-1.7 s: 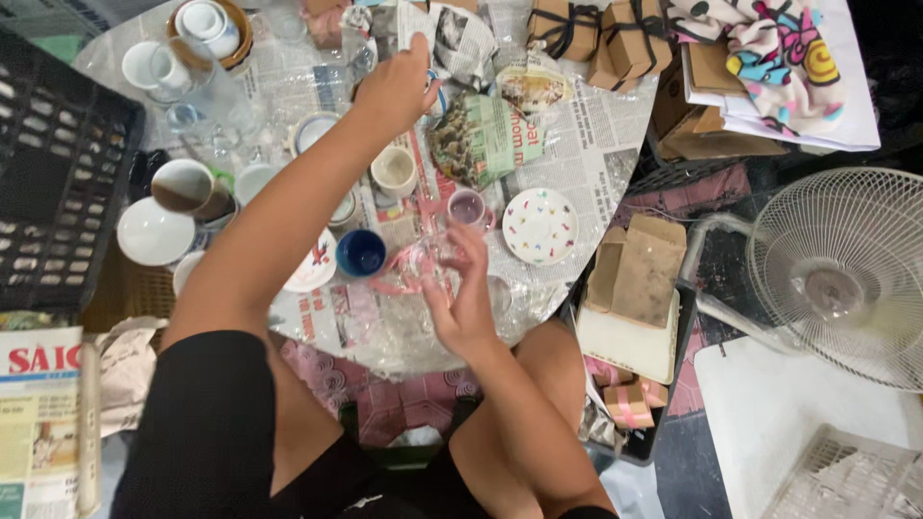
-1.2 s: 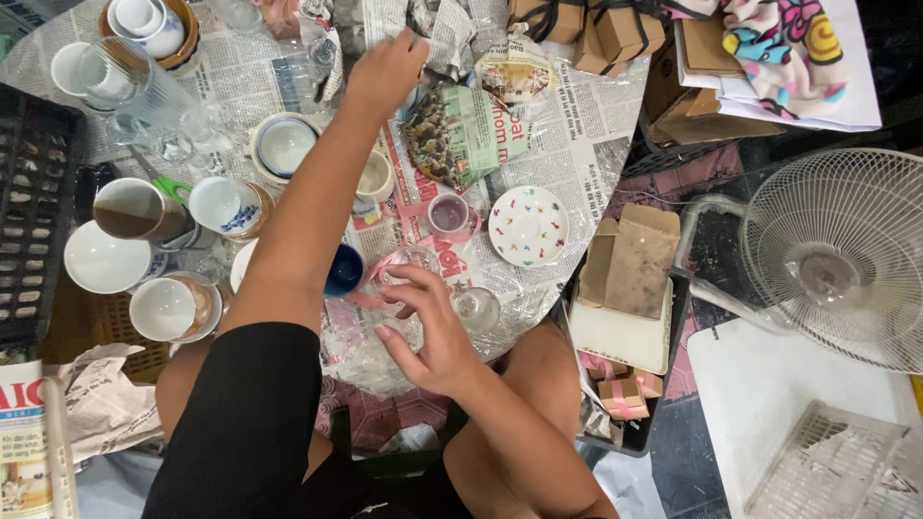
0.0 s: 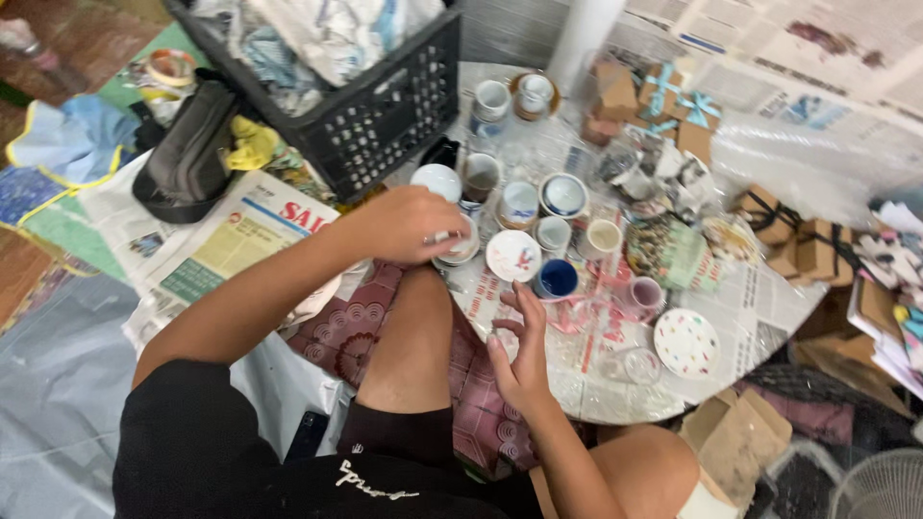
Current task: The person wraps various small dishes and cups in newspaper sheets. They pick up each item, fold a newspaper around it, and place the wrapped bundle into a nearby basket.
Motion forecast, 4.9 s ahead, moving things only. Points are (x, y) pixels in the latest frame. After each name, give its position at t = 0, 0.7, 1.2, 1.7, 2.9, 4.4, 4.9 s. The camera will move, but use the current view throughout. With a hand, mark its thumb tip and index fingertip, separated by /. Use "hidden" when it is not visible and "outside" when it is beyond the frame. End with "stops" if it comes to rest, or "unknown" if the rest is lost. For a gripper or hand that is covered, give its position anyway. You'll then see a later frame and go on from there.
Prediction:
newspaper sheet with blue patch: hidden (301, 33) (302, 16) (247, 42) (498, 312) (497, 323) (490, 333)
left hand: (453, 246)/(459, 238) (311, 79)/(317, 60) (280, 5)/outside (252, 43)/(217, 22) (474, 302)/(475, 292) (455, 295)/(466, 299) (444, 269)/(444, 252)
right hand: (493, 337)/(520, 293) (393, 314)/(406, 265) (390, 308)/(401, 263) (411, 314)/(423, 276) (530, 337)/(527, 335) (570, 338)/(553, 321) (534, 349)/(536, 347)

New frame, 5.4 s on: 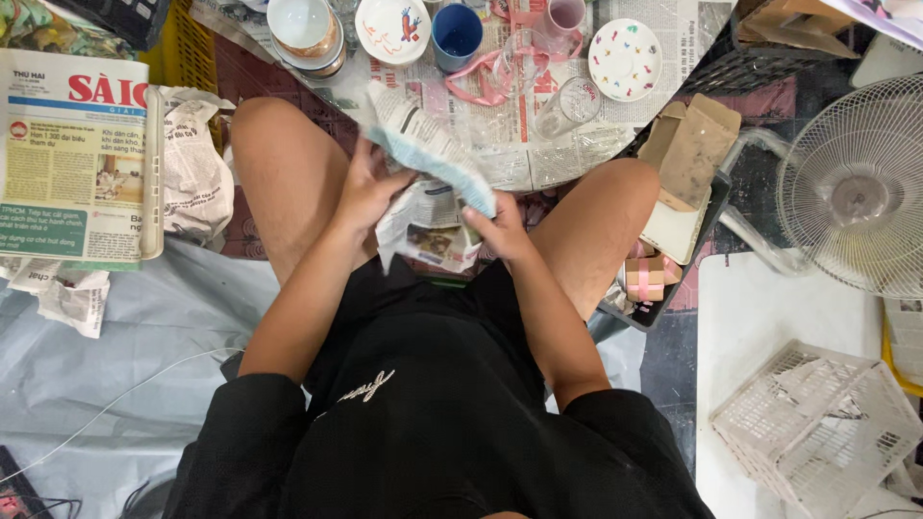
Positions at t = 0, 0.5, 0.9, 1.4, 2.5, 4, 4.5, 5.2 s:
newspaper sheet with blue patch: (428, 185) (444, 176) (386, 191) (289, 213) (339, 204) (310, 217) stops
clear drinking glass: (570, 107) (570, 107) (570, 107) (570, 107) (570, 107) (301, 153) (289, 159) (298, 168)
left hand: (409, 172)/(376, 114) (383, 143)/(342, 94) (289, 149)/(263, 105) (188, 154)/(133, 131) (397, 217)/(381, 150) (304, 201)/(265, 158) (293, 204)/(267, 153) (293, 206)/(264, 147)
right hand: (468, 211)/(464, 206) (536, 155)/(523, 150) (495, 152)/(483, 173) (409, 199)/(402, 209) (523, 114)/(558, 55) (323, 176)/(328, 119) (321, 162)/(311, 84) (345, 192)/(321, 136)

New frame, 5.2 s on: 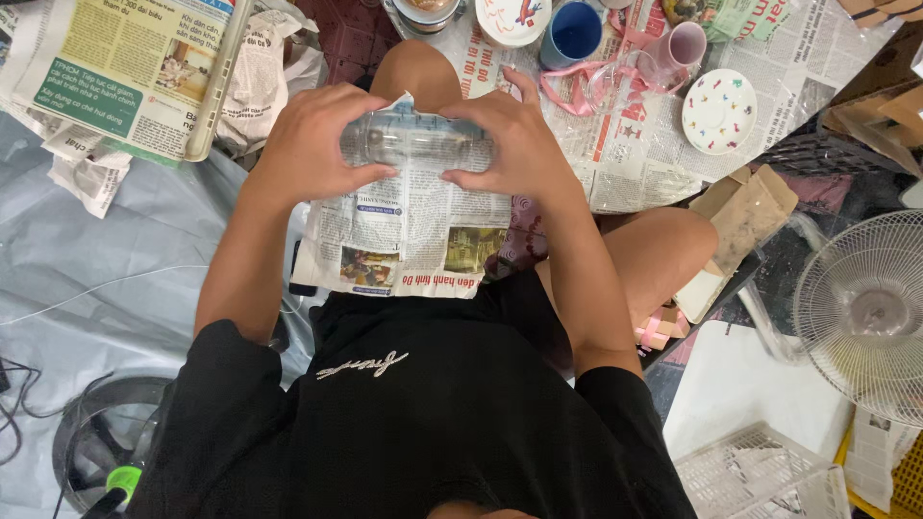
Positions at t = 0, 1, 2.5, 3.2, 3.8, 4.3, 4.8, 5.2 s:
newspaper sheet with blue patch: (407, 202) (396, 172) (393, 169) (391, 204) (392, 229) (394, 249) (407, 243) (488, 209)
left hand: (391, 177)/(385, 107) (371, 153)/(377, 125) (377, 163)/(380, 130) (370, 207)/(390, 172) (385, 255)/(393, 217) (391, 288)/(394, 230) (395, 269)/(365, 217) (432, 203)/(443, 153)
right hand: (446, 179)/(446, 116) (438, 164)/(436, 146) (408, 194)/(411, 128) (410, 226)/(406, 163) (417, 256)/(400, 200) (421, 253)/(406, 217) (438, 248)/(413, 219) (512, 267)/(538, 207)

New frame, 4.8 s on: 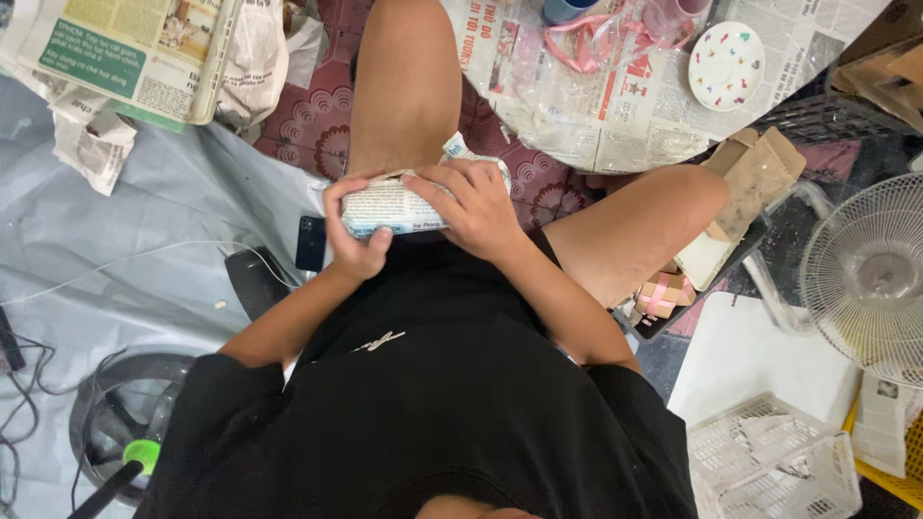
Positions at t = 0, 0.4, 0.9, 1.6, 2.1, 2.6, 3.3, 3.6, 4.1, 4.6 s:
newspaper sheet with blue patch: (407, 202) (486, 160) (512, 142) (512, 150) (518, 159) (524, 154) (646, 142) (727, 61) outside outside
left hand: (396, 229)/(365, 180) (430, 158)/(442, 113) (489, 135)/(486, 104) (495, 132)/(497, 113) (503, 146)/(509, 123) (510, 155)/(504, 119) (629, 171)/(645, 78) (732, 80)/(743, 2) outside outside
right hand: (438, 209)/(411, 175) (511, 219)/(535, 154) (557, 177)/(569, 158) (536, 181)/(562, 160) (542, 184)/(547, 151) (568, 195)/(556, 132) (606, 179)/(668, 141) (652, 112)/(743, 82) (733, 98)/(806, 54) (707, 90)/(771, 42)

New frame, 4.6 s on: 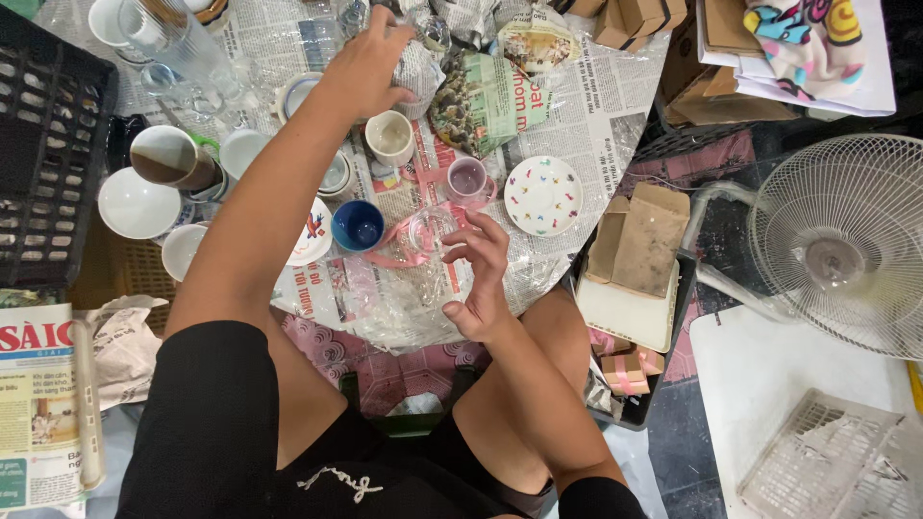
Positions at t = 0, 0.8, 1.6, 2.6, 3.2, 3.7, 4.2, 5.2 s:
newspaper sheet with blue patch: (412, 75) (411, 74) (393, 7) stops
newspaper sheet with green photo: hidden hidden hidden hidden hidden outside (43, 225) (412, 325)
left hand: (409, 99)/(409, 34) (403, 102)/(401, 27) (253, 363)/(260, 340) outside outside outside unknown
right hand: (445, 304)/(474, 235) (423, 294)/(437, 245) (347, 389)/(328, 316) (191, 457)/(124, 415) (191, 430)/(126, 395) (192, 439)/(128, 406) (222, 442)/(170, 411) (427, 306)/(426, 286)

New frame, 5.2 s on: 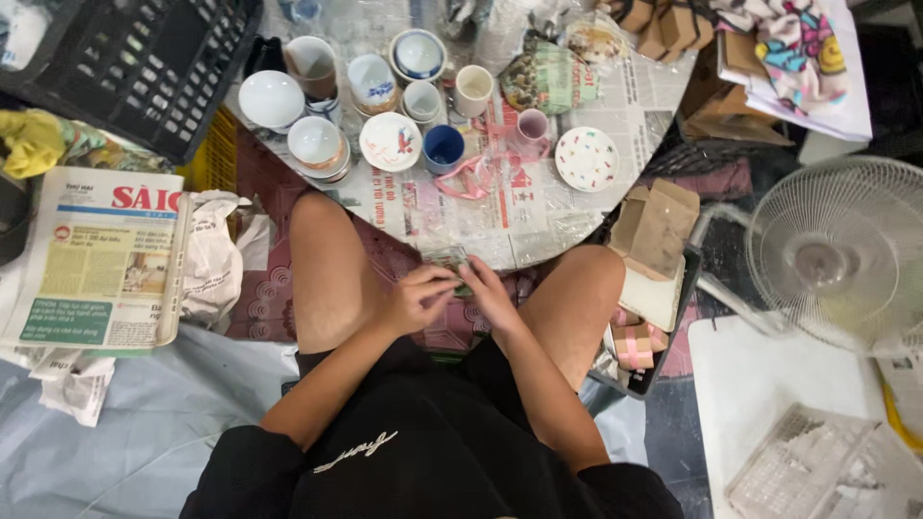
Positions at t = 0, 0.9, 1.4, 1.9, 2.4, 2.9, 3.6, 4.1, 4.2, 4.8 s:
newspaper sheet with green photo: (454, 274) (434, 264) (442, 243) (465, 243) (427, 244) (417, 221) (252, 298) (259, 301) (260, 291) (301, 277)
left hand: (451, 296)/(457, 283) (409, 263)/(381, 240) (405, 247)/(418, 242) (421, 259)/(426, 255) (447, 289)/(428, 286) (384, 253)/(380, 244) (200, 260)/(157, 247) (264, 283)/(241, 264) (281, 282)/(257, 260) (303, 286)/(314, 244)
right hand: (466, 267)/(465, 256) (468, 273)/(481, 263) (459, 277)/(483, 279) (498, 243)/(548, 226) (458, 277)/(455, 254) (484, 264)/(482, 237) (358, 385)/(340, 341) (353, 378)/(343, 339) (352, 382)/(340, 343) (369, 338)/(373, 290)

